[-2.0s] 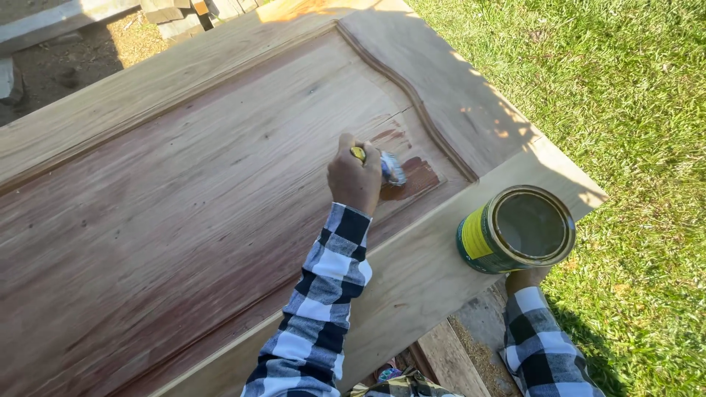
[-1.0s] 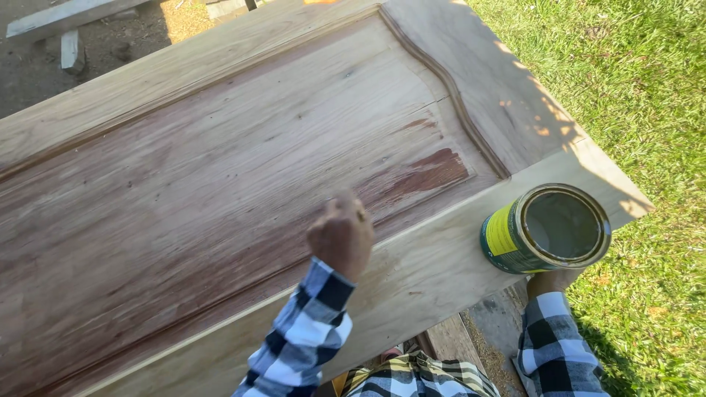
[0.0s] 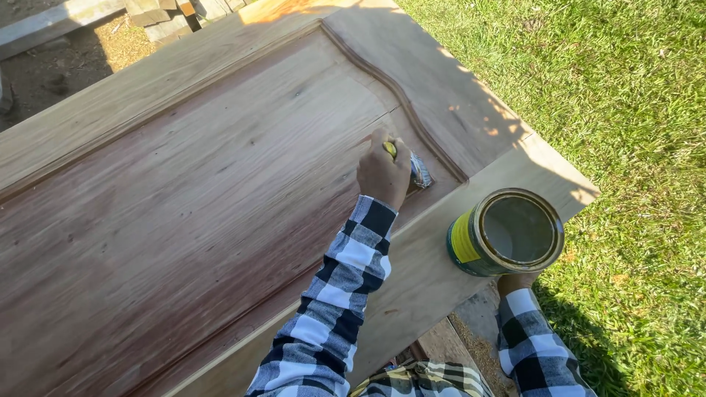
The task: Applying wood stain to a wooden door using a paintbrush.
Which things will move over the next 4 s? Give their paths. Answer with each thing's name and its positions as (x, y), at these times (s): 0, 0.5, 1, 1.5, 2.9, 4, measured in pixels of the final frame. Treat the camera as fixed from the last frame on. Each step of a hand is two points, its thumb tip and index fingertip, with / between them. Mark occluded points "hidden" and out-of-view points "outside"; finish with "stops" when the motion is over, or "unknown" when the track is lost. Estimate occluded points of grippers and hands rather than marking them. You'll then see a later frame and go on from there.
paintbrush with blue and yellow handle: (409, 163) (402, 139) (368, 132) (366, 150) (327, 232) (369, 213)
left hand: (399, 138)/(391, 142) (396, 125)/(390, 130) (368, 124)/(362, 129) (351, 136)/(347, 144) (310, 231)/(310, 239) (369, 213)/(361, 212)
right hand: (532, 249)/(524, 235) (546, 244)/(538, 229) (565, 258)/(554, 241) (568, 258)/(556, 242) (538, 246)/(527, 233) (545, 248)/(528, 233)

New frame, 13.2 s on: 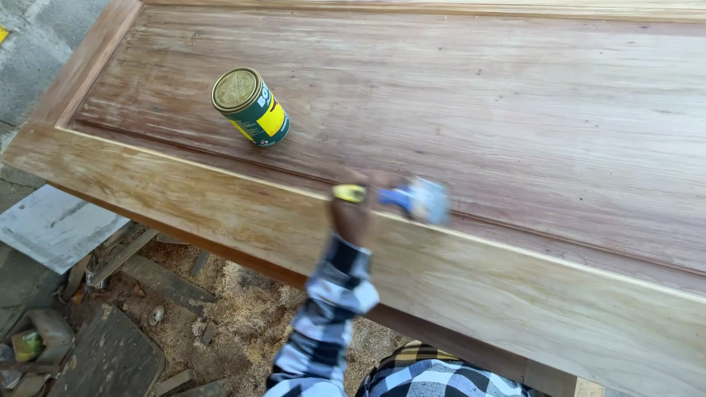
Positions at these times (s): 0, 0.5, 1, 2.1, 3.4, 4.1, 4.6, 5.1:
paintbrush with blue and yellow handle: (397, 198) (282, 221) (526, 282) (490, 302) outside (567, 261) (559, 257) (542, 250)
left hand: (375, 178)/(375, 188) (270, 201)/(267, 215) (526, 291)/(509, 295) (452, 268)/(453, 276) outside/(684, 349) (508, 254)/(494, 240) (506, 243)/(490, 233) (487, 235)/(472, 231)

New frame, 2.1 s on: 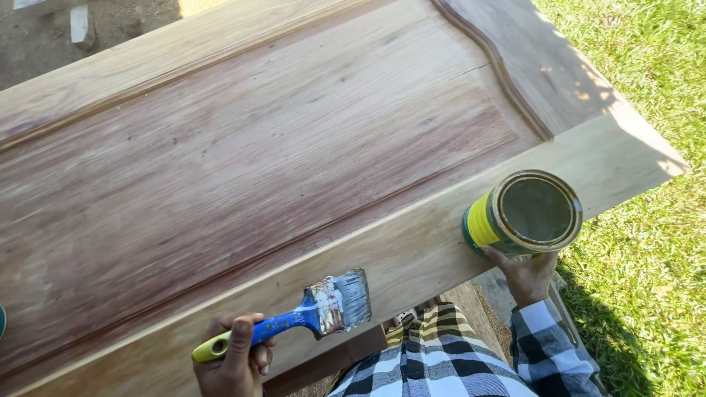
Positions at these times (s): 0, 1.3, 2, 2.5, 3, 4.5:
paintbrush with blue and yellow handle: (293, 319) (388, 276) (274, 266) (269, 266) (255, 269) (398, 257)
open green and yellow stain can: (522, 216) (500, 238) (500, 246) (505, 244) (513, 234) (454, 252)
left hand: (239, 321)/(253, 322) (365, 311)/(349, 280) (202, 305)/(209, 291) (199, 295)/(205, 286) (175, 303)/(189, 296) (400, 269)/(380, 252)
right hand: (484, 251)/(533, 218) (468, 268)/(530, 220) (470, 285)/(498, 241) (470, 289)/(496, 244) (470, 279)/(497, 236) (437, 293)/(490, 224)

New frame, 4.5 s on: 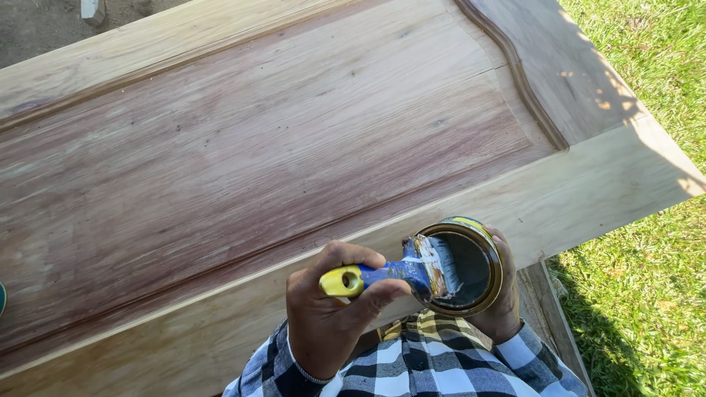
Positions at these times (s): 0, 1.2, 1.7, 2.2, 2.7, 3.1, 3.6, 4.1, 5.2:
paintbrush with blue and yellow handle: (397, 273) (437, 268) (443, 273) (452, 258) (469, 254) (459, 243) (409, 150) (457, 65) (353, 111)
open green and yellow stain can: (457, 265) (456, 255) (454, 257) (475, 247) (481, 240) (482, 234) (518, 221) (545, 236) (539, 245)
left hand: (399, 287)/(379, 267) (474, 278)/(437, 263) (478, 280)/(444, 264) (487, 271)/(452, 254) (508, 260)/(467, 253) (482, 248)/(453, 240) (367, 125)/(368, 139) (439, 51)/(436, 59) (360, 108)/(351, 104)
right hand: (436, 304)/(496, 239) (435, 290)/(499, 237) (435, 288)/(494, 230) (451, 276)/(514, 219) (457, 271)/(525, 216) (454, 264)/(513, 209) (484, 254)/(535, 218) (507, 260)/(560, 238) (498, 271)/(531, 250)

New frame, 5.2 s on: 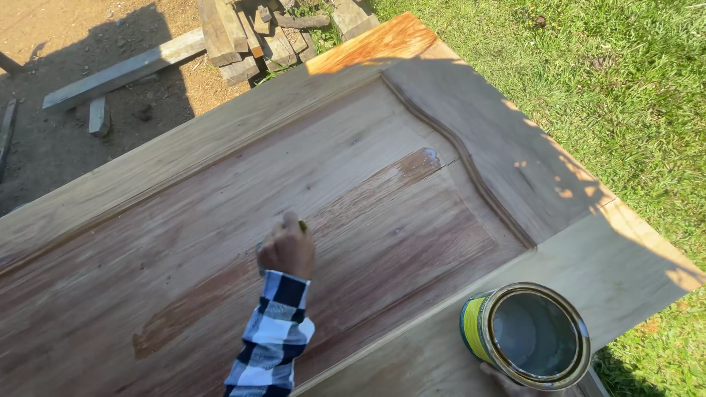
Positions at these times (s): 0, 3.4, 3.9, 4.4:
paintbrush with blue and yellow handle: (296, 228) (426, 139) (432, 150) (393, 179)
left hand: (303, 223)/(292, 222) (414, 111)/(408, 116) (420, 129)/(415, 132) (376, 156)/(372, 162)

